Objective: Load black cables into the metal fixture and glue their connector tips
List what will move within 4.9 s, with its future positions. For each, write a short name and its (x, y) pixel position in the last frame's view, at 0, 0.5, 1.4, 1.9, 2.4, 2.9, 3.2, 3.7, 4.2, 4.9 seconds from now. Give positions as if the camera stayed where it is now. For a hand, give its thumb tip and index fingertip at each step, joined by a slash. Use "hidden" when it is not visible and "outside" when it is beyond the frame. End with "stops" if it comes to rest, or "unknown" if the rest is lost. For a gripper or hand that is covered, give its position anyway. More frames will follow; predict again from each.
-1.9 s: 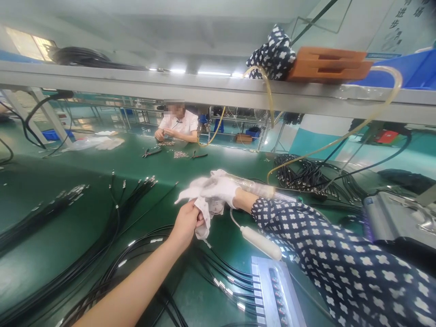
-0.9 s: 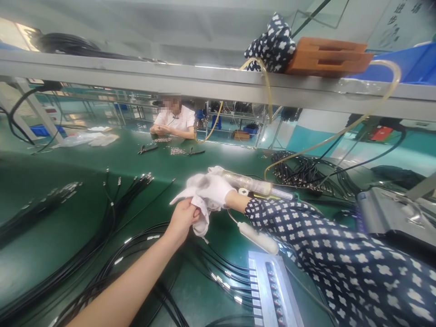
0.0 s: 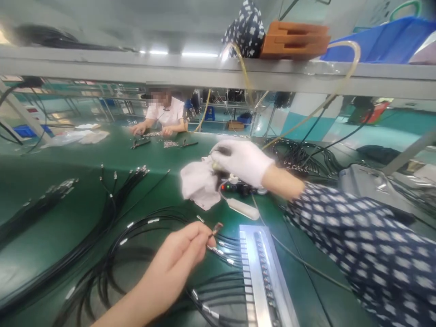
black cable with metal connector: (194, 245) (260, 318) (271, 324) (268, 325) outside (269, 323) (267, 326) (267, 326) hidden hidden
left hand: (209, 231)/(211, 249) (274, 325)/outside outside outside outside outside outside outside (196, 210)/(190, 215) (185, 223)/(182, 224)
right hand: (215, 158)/(213, 162) (284, 307)/outside (285, 314)/outside (284, 326)/outside (281, 321)/outside (282, 320)/outside (281, 322)/outside (281, 325)/outside (300, 285)/(288, 306) (276, 202)/(277, 211)

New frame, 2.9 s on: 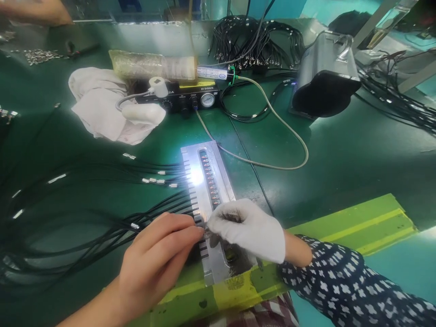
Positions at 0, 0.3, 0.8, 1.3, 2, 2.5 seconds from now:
left hand: (189, 235)/(202, 236) (183, 239)/(200, 237) (187, 237)/(199, 239) (87, 153)/(89, 163) (77, 175)/(85, 177) (120, 192)/(165, 214)
right hand: (203, 224)/(206, 237) (202, 226)/(205, 238) (203, 227)/(207, 240) (218, 191)/(214, 209) (203, 109)/(211, 123) (258, 222)/(253, 222)

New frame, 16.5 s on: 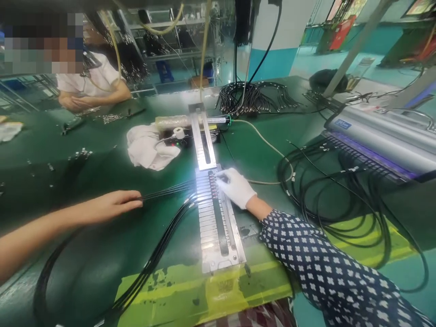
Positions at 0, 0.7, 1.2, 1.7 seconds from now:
bundle of black cables: (144, 203) (147, 237) (146, 245) (126, 225)
left hand: (143, 198)/(133, 200) (154, 246)/(147, 238) (159, 248)/(154, 243) (144, 220)/(142, 215)

